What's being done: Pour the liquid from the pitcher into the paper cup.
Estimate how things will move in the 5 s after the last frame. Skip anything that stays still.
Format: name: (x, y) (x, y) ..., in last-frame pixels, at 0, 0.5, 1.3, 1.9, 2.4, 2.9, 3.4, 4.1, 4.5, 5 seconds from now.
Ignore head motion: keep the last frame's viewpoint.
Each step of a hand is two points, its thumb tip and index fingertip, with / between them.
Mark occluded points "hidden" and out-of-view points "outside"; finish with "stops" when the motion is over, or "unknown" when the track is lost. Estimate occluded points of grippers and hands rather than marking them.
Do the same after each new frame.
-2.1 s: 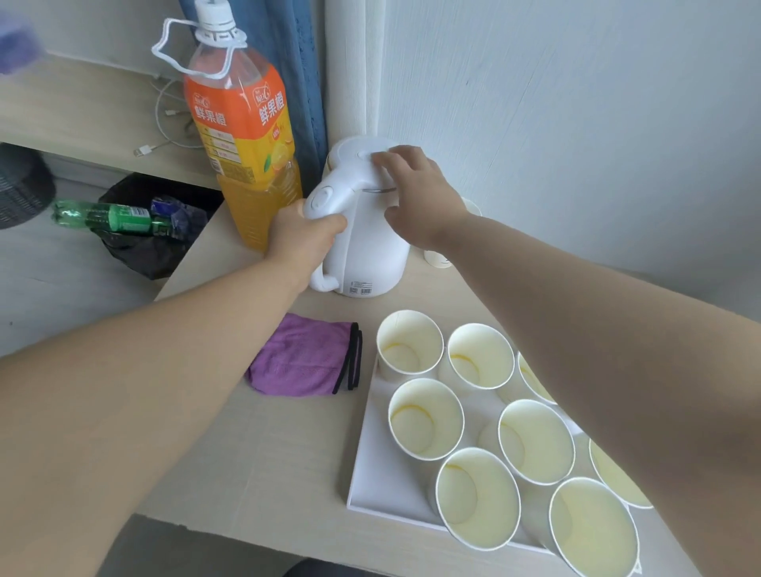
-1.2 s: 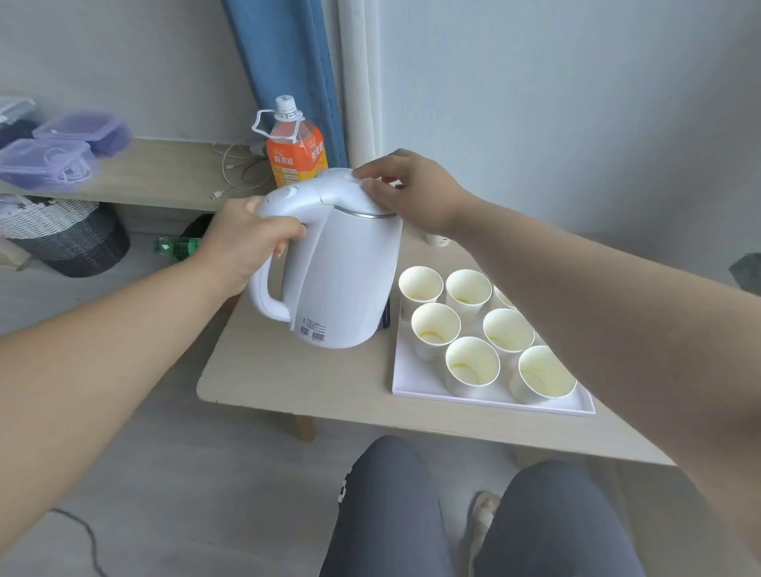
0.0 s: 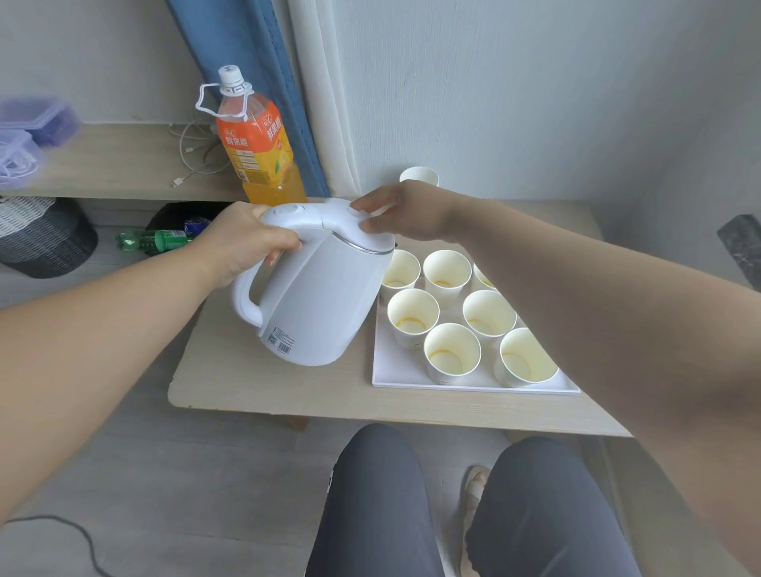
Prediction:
white electric kettle: (323, 285) (322, 284) (320, 285) (317, 278) (308, 269) (307, 271) (301, 270) (297, 267) stops
left hand: (298, 246)/(284, 246) (304, 243)/(283, 242) (304, 239)/(293, 233) (302, 231)/(290, 223) (292, 220)/(281, 208) (291, 219)/(280, 206) (286, 216)/(274, 207) (284, 212)/(272, 201) (285, 212)/(271, 197) (285, 208)/(281, 197)
right hand: (360, 228)/(351, 209) (365, 232)/(355, 213) (362, 235)/(353, 218) (366, 225)/(356, 206) (362, 210)/(351, 192) stops

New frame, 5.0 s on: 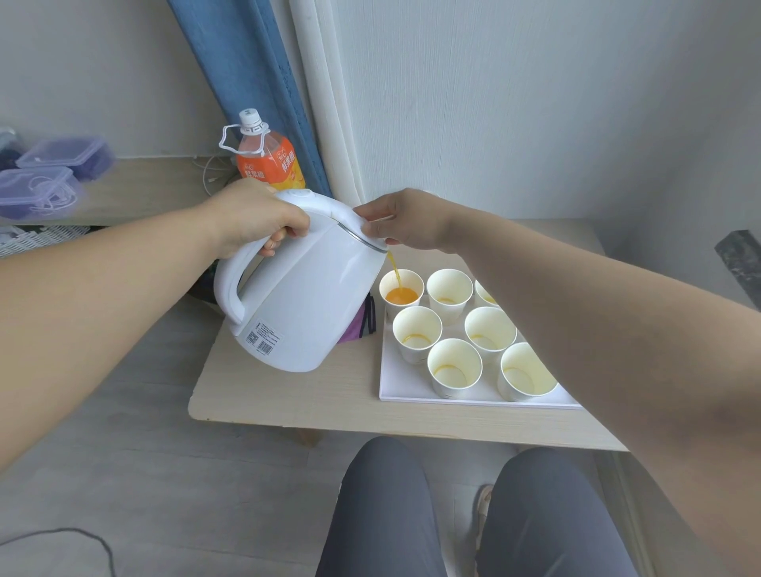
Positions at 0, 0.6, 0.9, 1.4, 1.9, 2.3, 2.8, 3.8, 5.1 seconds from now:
white electric kettle: (308, 284) (308, 280) (308, 281) (306, 278) (307, 279) (311, 280) (312, 280) (318, 281) (333, 345)
left hand: (297, 236)/(293, 226) (298, 230)/(296, 218) (298, 230)/(296, 218) (297, 229)/(292, 215) (297, 230)/(291, 218) (303, 231)/(304, 213) (309, 229)/(312, 215) (309, 235)/(305, 223) (318, 299)/(301, 290)
right hand: (363, 231)/(351, 218) (366, 225)/(352, 216) (365, 225)/(351, 216) (363, 225)/(350, 214) (361, 227)/(352, 214) (365, 229)/(356, 217) (369, 227)/(358, 217) (370, 230)/(360, 217) (382, 289)/(377, 265)

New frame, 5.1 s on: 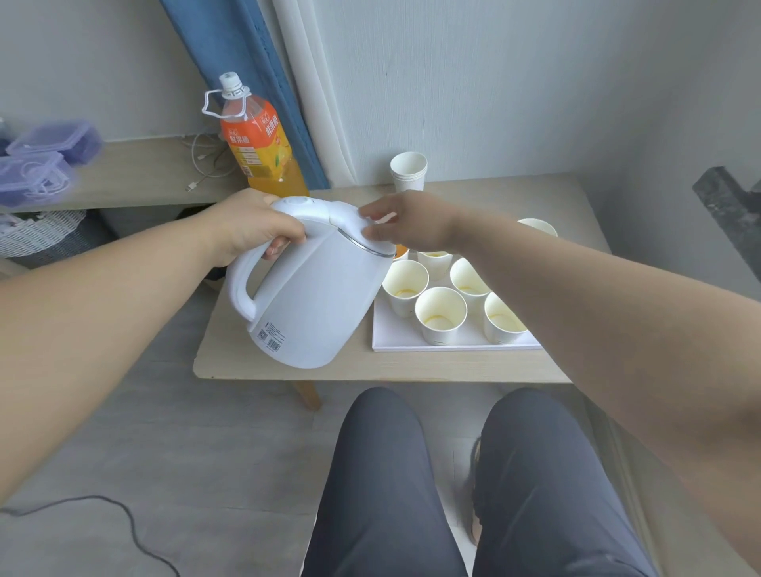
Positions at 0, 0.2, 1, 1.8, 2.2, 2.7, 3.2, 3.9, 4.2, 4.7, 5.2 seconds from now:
white electric kettle: (320, 287) (322, 292) (322, 290) (311, 285) (307, 282) (303, 276) (299, 272) (300, 272) (299, 269) (295, 264) (294, 262)
left hand: (302, 242)/(285, 233) (303, 247)/(294, 236) (312, 246)/(304, 232) (299, 237)/(295, 225) (295, 233)/(289, 220) (293, 224)/(286, 210) (291, 219)/(289, 206) (295, 218)/(288, 204) (293, 215)/(287, 201) (290, 209)/(283, 194) (292, 207)/(284, 195)
right hand: (363, 231)/(359, 212) (372, 235)/(363, 222) (389, 238)/(369, 232) (374, 231)/(360, 223) (370, 227)/(357, 218) (366, 218)/(351, 213) (363, 214)/(351, 218) (360, 222)/(350, 228) (362, 222)/(351, 209) (360, 218)/(348, 205) (360, 216)/(349, 200)

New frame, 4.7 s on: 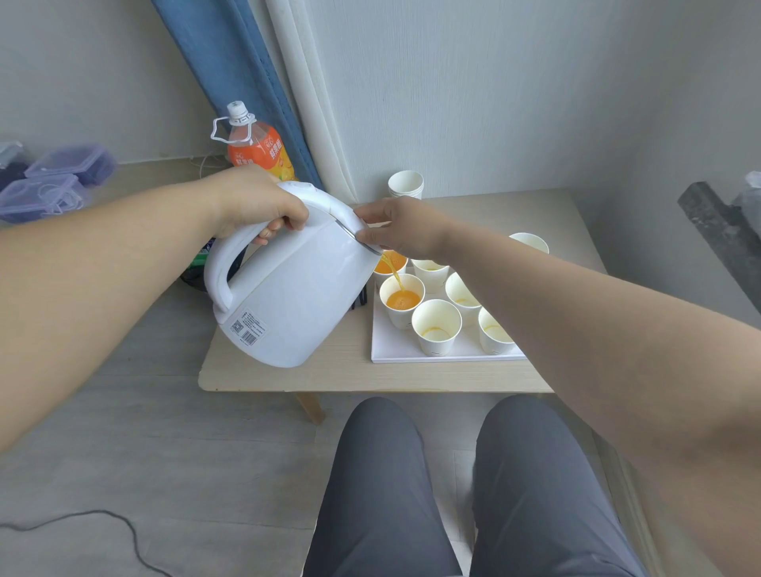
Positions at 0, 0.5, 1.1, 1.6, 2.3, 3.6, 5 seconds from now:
white electric kettle: (296, 278) (295, 277) (294, 275) (292, 275) (291, 275) (343, 293) (361, 330)
left hand: (291, 228)/(285, 215) (292, 226)/(285, 215) (293, 223)/(282, 214) (290, 221)/(278, 210) (291, 220)/(279, 209) (325, 253)/(319, 245) (369, 281)/(360, 275)
right hand: (357, 235)/(346, 223) (356, 234)/(347, 219) (358, 231)/(348, 215) (355, 230)/(345, 215) (356, 230)/(346, 216) (383, 249)/(384, 226) (426, 285)/(413, 282)

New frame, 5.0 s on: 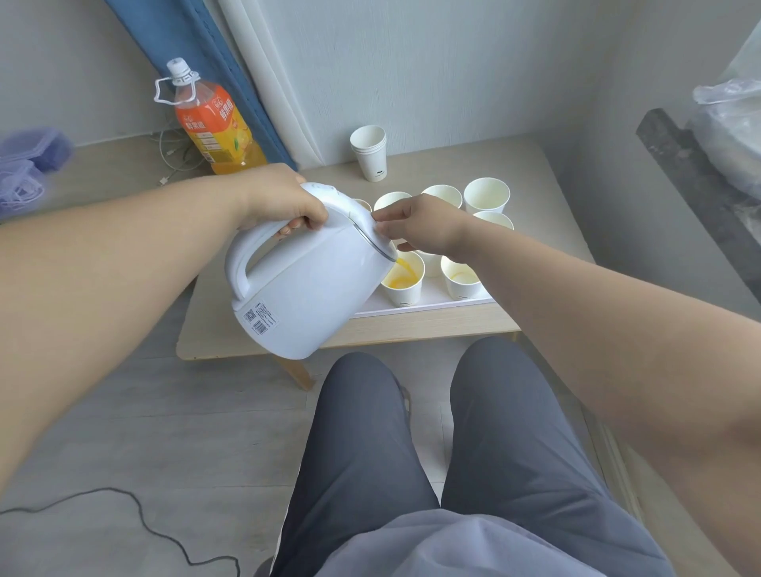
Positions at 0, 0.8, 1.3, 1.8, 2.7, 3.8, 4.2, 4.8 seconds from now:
white electric kettle: (314, 276) (296, 270) (291, 267) (285, 263) (281, 263) (279, 254) stops
left hand: (316, 226)/(303, 218) (301, 220)/(287, 211) (295, 215)/(281, 209) (289, 210)/(279, 199) (293, 212)/(281, 205) (284, 198)/(273, 191) (288, 194)/(272, 188) (287, 193)/(273, 184)
right hand: (377, 228)/(366, 227) (358, 224)/(350, 218) (358, 221)/(347, 219) (354, 216)/(347, 209) (354, 217)/(345, 212) (352, 209)/(344, 205) (351, 210)/(350, 196) (349, 208)/(351, 194)

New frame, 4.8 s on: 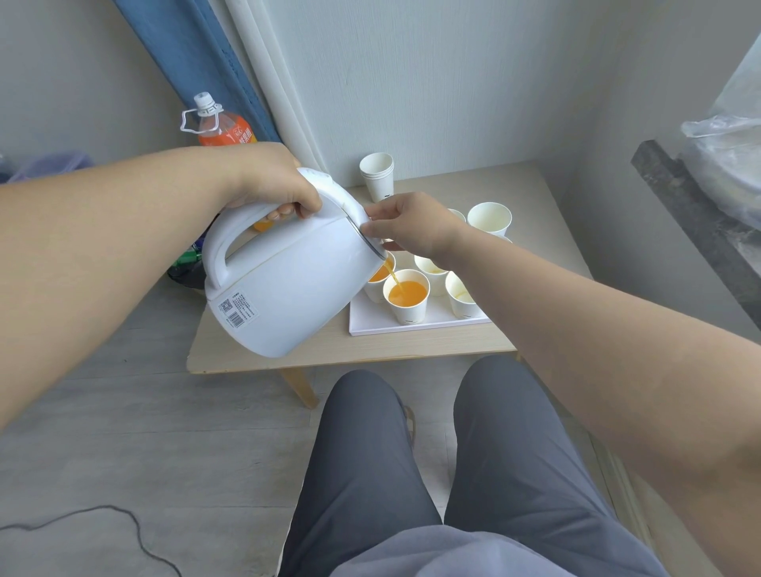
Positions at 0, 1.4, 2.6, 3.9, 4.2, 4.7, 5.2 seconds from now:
white electric kettle: (294, 268) (304, 271) (332, 257) (332, 194) (333, 192) (329, 192) (319, 192)
left hand: (304, 216)/(292, 207) (315, 220)/(303, 215) (311, 198)/(311, 182) (336, 141)/(338, 130) (340, 141)/(341, 127) (337, 142)/(338, 131) (330, 140)/(333, 131)
right hand: (359, 230)/(362, 216) (365, 235)/(367, 221) (381, 194)/(377, 184) (380, 152)/(380, 147) (383, 155)/(381, 151) (382, 158)/(378, 153) (376, 161)/(370, 158)

